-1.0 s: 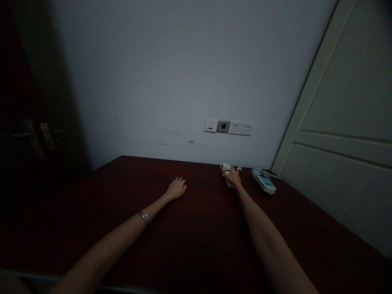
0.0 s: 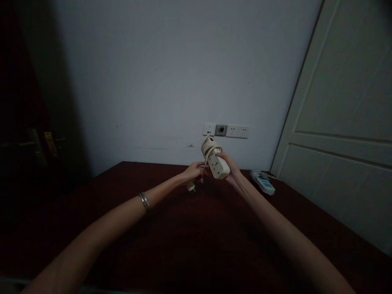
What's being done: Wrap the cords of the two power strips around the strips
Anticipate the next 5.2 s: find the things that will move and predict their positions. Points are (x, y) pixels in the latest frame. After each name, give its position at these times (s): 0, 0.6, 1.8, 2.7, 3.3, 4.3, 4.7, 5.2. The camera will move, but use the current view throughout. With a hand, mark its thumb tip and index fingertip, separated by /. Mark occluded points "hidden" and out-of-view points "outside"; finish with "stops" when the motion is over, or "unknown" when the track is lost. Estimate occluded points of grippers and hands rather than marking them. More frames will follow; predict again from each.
cream power strip with cord: (215, 159) (193, 187) (187, 192) (187, 190) (187, 190) (187, 190) (187, 193) (187, 193)
white and blue power strip with cord: (263, 183) (263, 183) (263, 183) (264, 179) (265, 180) (207, 182) (205, 181) (207, 173)
left hand: (205, 175)/(209, 166) (174, 187)/(181, 185) (172, 188)/(176, 187) (225, 181)/(226, 180) (231, 190)/(233, 188) (176, 177)/(177, 177) (182, 181)/(179, 183) (183, 180)/(179, 182)

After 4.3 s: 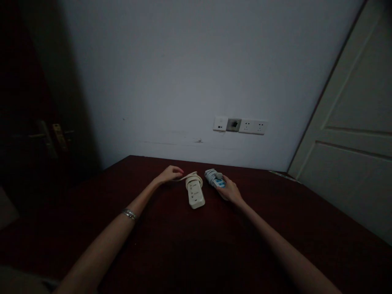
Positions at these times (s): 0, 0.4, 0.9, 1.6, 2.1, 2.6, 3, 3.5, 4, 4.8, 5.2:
cream power strip with cord: (195, 192) (195, 192) (195, 192) (199, 189) (222, 166) (230, 179) (239, 148) (233, 161) (229, 175) (234, 147) (226, 172)
left hand: (183, 175)/(184, 174) (190, 180)/(187, 181) (190, 178)/(187, 180) (185, 164)/(184, 168) (179, 165)/(174, 171) (174, 149)/(171, 156) (179, 148)/(183, 157) (177, 140)/(183, 138) (198, 155)/(202, 143) (214, 171)/(211, 173) (184, 134)/(181, 148)
right hand: (217, 188)/(221, 175) (217, 189)/(224, 178) (200, 184)/(205, 183) (202, 187)/(203, 189) (223, 164)/(223, 168) (234, 171)/(227, 174) (245, 150)/(237, 150) (235, 159)/(232, 163) (240, 167)/(227, 166) (239, 149)/(237, 146) (232, 170)/(226, 169)

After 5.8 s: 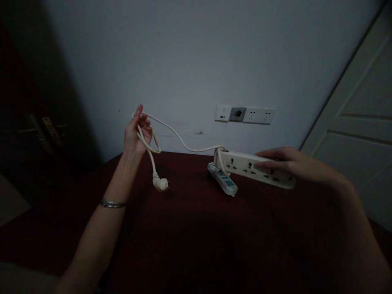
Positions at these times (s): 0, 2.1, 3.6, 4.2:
cream power strip with cord: (254, 168) (247, 199) (269, 239) (272, 258)
left hand: (140, 115)/(140, 104) (164, 125)/(169, 131) (142, 155)/(141, 150) (164, 167)/(164, 164)
right hand: (256, 165)/(250, 164) (252, 192)/(244, 192) (266, 220)/(265, 224) (263, 212)/(263, 210)

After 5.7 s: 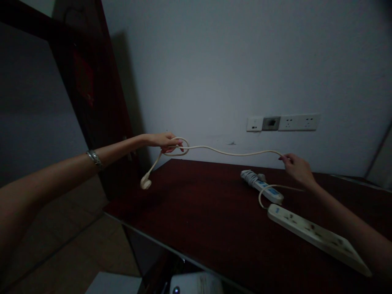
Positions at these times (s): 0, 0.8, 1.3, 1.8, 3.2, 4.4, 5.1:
cream power strip with cord: (314, 234) (297, 228) (304, 231) (313, 235) stops
left hand: (183, 144)/(182, 153) (225, 148)/(222, 160) (213, 145)/(214, 154) (202, 143)/(202, 144) (191, 157)/(190, 160) (167, 114)/(168, 111) (164, 119)/(165, 115)
right hand: (280, 156)/(279, 162) (229, 169)/(225, 153) (243, 152)/(241, 156) (285, 150)/(282, 147) (287, 174)/(277, 170) (263, 159)/(271, 176) (257, 161)/(265, 178)

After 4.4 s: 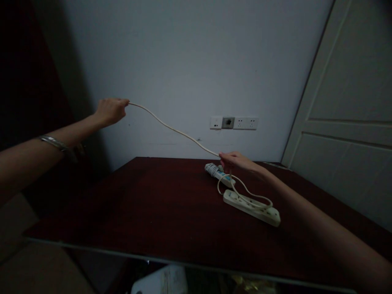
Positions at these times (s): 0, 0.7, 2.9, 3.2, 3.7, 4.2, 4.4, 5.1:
left hand: (125, 107)/(128, 103) (121, 111)/(123, 107) (171, 146)/(177, 148) (181, 161)/(188, 164) (194, 176)/(198, 178) (199, 182)/(203, 183) (200, 183)/(204, 184) (204, 177)/(201, 180)
right hand: (219, 153)/(224, 167) (214, 155)/(220, 169) (237, 157)/(234, 158) (239, 157)/(236, 159) (232, 159)/(230, 160) (232, 162)/(230, 163) (232, 163)/(230, 164) (221, 163)/(220, 165)

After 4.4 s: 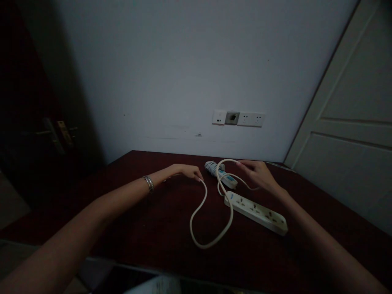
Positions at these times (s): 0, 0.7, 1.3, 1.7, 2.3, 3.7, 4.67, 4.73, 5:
cream power strip with cord: (255, 212) (251, 212) (247, 212) (249, 215) (252, 206) (242, 195) stops
left hand: (199, 183)/(204, 184) (205, 177)/(201, 180) (208, 149)/(202, 160) (209, 153)/(205, 158) (207, 142)/(203, 148) (172, 133)/(172, 138) (204, 149)/(207, 147) (205, 148)/(208, 146) (203, 152)/(205, 153)
right hand: (237, 164)/(234, 165) (225, 163)/(223, 165) (224, 153)/(223, 154) (228, 150)/(221, 144) (221, 138)/(225, 147) (238, 138)/(234, 142) (210, 151)/(211, 152) (211, 149)/(211, 152) (213, 145)/(214, 153)

